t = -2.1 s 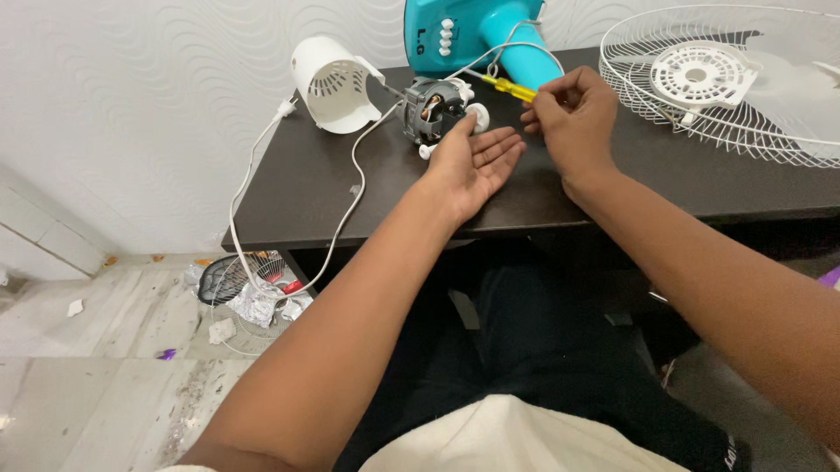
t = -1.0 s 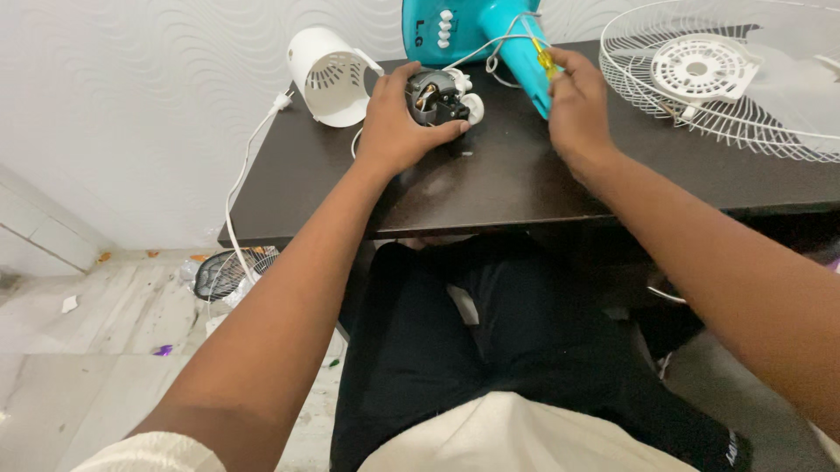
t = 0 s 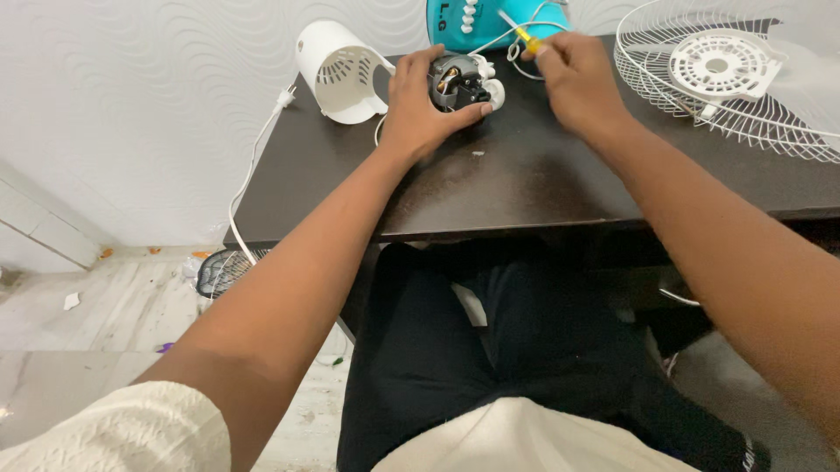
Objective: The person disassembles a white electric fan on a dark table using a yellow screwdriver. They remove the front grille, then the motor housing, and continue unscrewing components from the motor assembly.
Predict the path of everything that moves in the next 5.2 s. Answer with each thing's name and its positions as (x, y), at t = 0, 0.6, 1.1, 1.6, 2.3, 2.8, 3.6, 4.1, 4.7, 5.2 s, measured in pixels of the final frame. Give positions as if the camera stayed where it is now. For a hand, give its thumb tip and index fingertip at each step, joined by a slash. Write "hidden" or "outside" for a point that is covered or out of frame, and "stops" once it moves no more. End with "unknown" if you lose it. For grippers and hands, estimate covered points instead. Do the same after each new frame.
yellow screwdriver: (526, 38) (512, 104) (513, 102) (525, 104) (526, 101) (524, 103) (525, 99) (526, 99) (528, 101) (521, 107)
left hand: (485, 113)/(437, 47) (509, 92)/(508, 122) (521, 91)/(512, 114) (514, 91)/(517, 105) (522, 81)/(522, 105) (521, 80)/(519, 104) (511, 90)/(516, 100) (515, 87)/(519, 102) (518, 87)/(520, 101) (513, 101)/(524, 98)
right hand: (545, 55)/(534, 64) (533, 104)/(512, 101) (531, 101)/(511, 102) (525, 102)/(524, 86) (531, 102)/(528, 98) (530, 99)/(525, 100) (538, 105)/(537, 92) (540, 104)/(539, 94) (543, 109)/(539, 93) (536, 107)/(538, 110)

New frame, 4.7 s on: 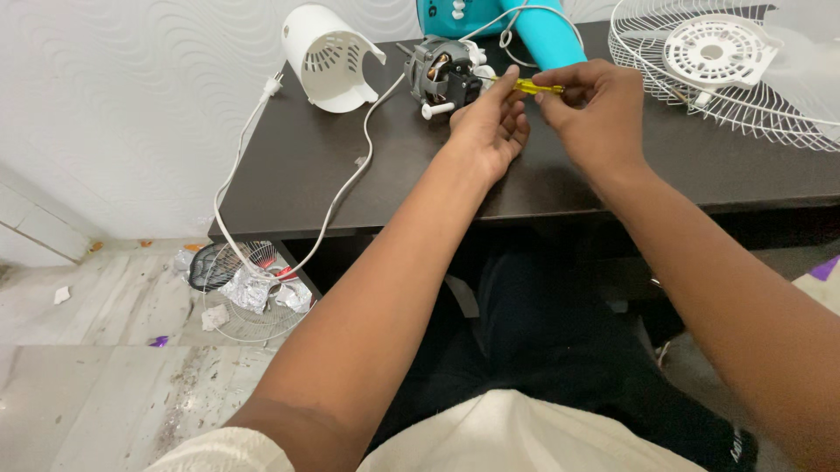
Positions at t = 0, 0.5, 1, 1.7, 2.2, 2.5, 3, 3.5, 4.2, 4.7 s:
yellow screwdriver: (525, 85) (517, 91) (517, 92) (518, 96) (446, 39) (425, 68) stops
grey fan motor assembly: (448, 75) (447, 76) (447, 76) (447, 76) (475, 81) (449, 72) stops
left hand: (514, 71)/(516, 85) (509, 85)/(520, 83) (505, 87)/(519, 83) (504, 84)/(519, 82) (473, 43)/(465, 50) (466, 101)/(425, 57) (469, 112)/(428, 52) stops
right hand: (541, 93)/(537, 77) (533, 91)/(535, 95) (535, 90)/(535, 92) (534, 89)/(535, 92) (499, 66)/(505, 61) (466, 61)/(484, 56) (478, 73)/(486, 66) (479, 69)/(484, 55) (475, 78)/(490, 66) (488, 70)/(498, 63)

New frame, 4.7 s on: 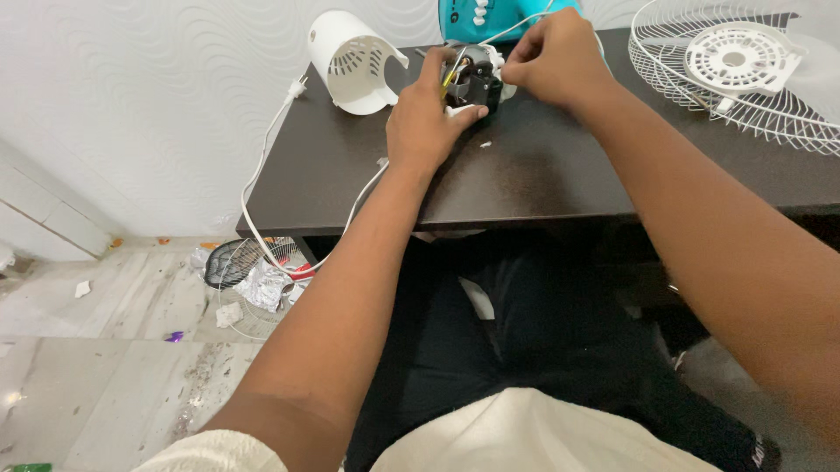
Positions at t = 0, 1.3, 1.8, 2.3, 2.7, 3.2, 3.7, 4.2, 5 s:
yellow screwdriver: (451, 75) (563, 122) (561, 121) (561, 121) (549, 83) (539, 73) (526, 86) stops
small metal screw: (499, 73) (619, 89) hidden hidden hidden hidden hidden hidden (632, 102)
left hand: (487, 113)/(452, 57) (568, 153)/(555, 122) (566, 152)/(554, 122) (566, 151)/(554, 122) (554, 89)/(547, 88) (534, 52)/(519, 54) (507, 101)/(459, 30) (504, 107)/(461, 36) (498, 112)/(470, 47)
right hand: (510, 74)/(520, 67) (628, 88)/(628, 81) (627, 99)/(628, 95) (630, 104)/(635, 90) (594, 77)/(600, 89) (539, 92)/(537, 73) (538, 89)/(542, 89) (535, 84)/(539, 96) (523, 98)/(531, 89)

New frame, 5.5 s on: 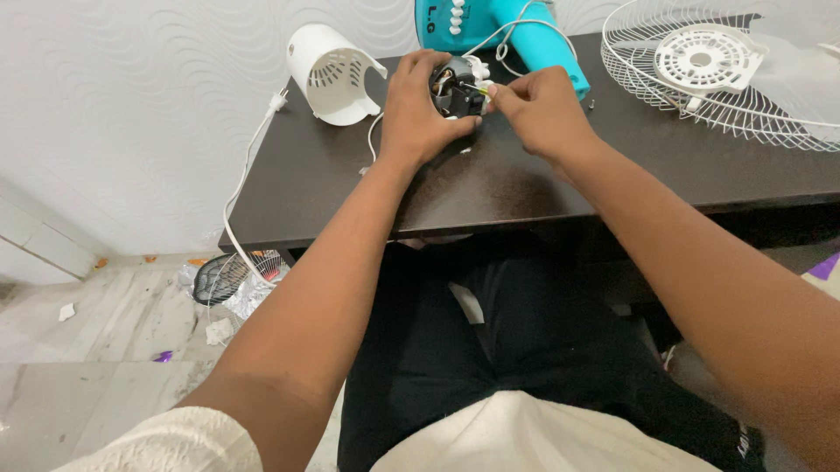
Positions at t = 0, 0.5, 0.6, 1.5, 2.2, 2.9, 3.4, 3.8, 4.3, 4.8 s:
left hand: (472, 122)/(446, 60) (470, 121)/(446, 61) (470, 122)/(446, 62) (488, 90)/(494, 108) (447, 101)/(430, 82) (454, 103)/(448, 91) (454, 103)/(449, 92) (458, 111)/(449, 93) (457, 104)/(447, 99) (454, 102)/(446, 98)
right hand: (494, 93)/(495, 118) (484, 106)/(491, 106) (485, 104)/(485, 84) (496, 112)/(495, 94) (498, 111)/(503, 98) (501, 102)/(505, 92) (497, 104)/(495, 90) (485, 96)/(488, 100) (479, 108)/(479, 93) (484, 101)/(481, 89)

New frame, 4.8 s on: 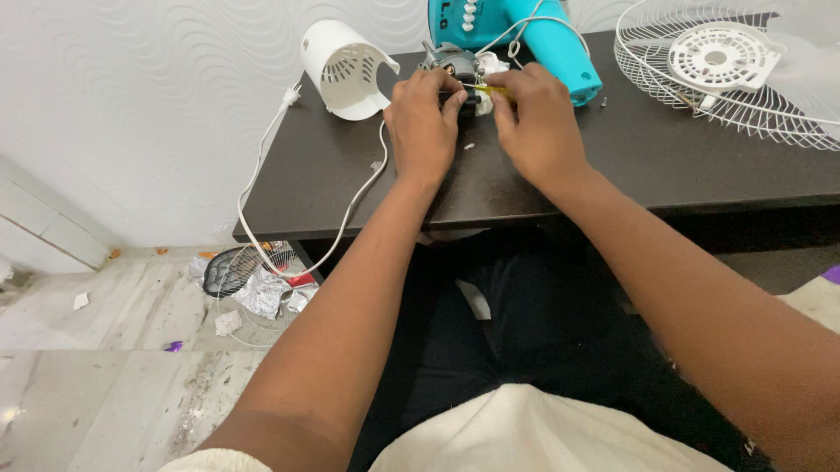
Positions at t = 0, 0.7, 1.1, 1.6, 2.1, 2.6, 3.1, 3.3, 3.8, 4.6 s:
left hand: (462, 96)/(453, 91) (463, 95)/(454, 91) (466, 98)/(460, 91) (465, 98)/(462, 87) (479, 87)/(488, 110) (485, 75)/(491, 100) (479, 78)/(494, 92) (477, 80)/(493, 91) (479, 75)/(491, 87) (481, 76)/(488, 95)
right hand: (493, 94)/(490, 82) (496, 101)/(496, 76) (496, 97)/(495, 88) (497, 100)/(495, 85) (504, 96)/(495, 74) (503, 95)/(503, 69) (498, 90)/(510, 74) (507, 91)/(514, 76) (509, 85)/(509, 84) (504, 100)/(506, 85)

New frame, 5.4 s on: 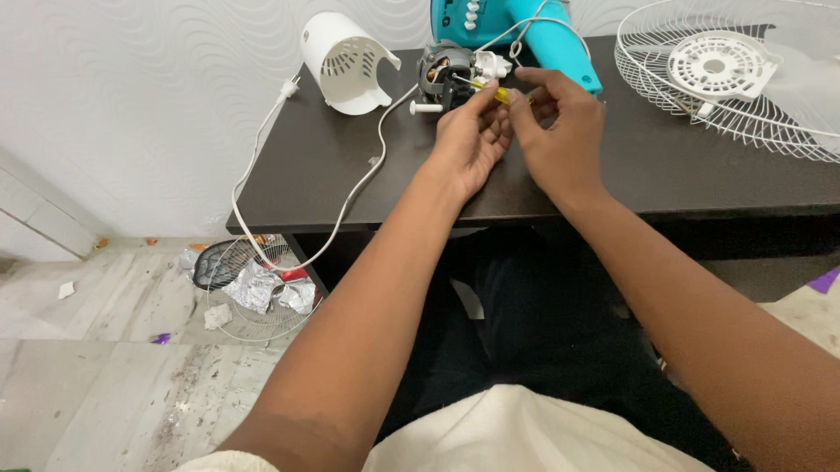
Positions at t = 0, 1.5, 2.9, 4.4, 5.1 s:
yellow screwdriver: (500, 94) (502, 92) (503, 86) (513, 85) (518, 87)
left hand: (491, 82)/(501, 95) (477, 99)/(459, 82) (489, 107)/(462, 78) (504, 70)/(469, 75) (512, 73)/(510, 84)
right hand: (516, 96)/(519, 78) (524, 91)/(524, 94) (516, 95)/(517, 79) (526, 90)/(533, 82) (537, 92)/(539, 88)

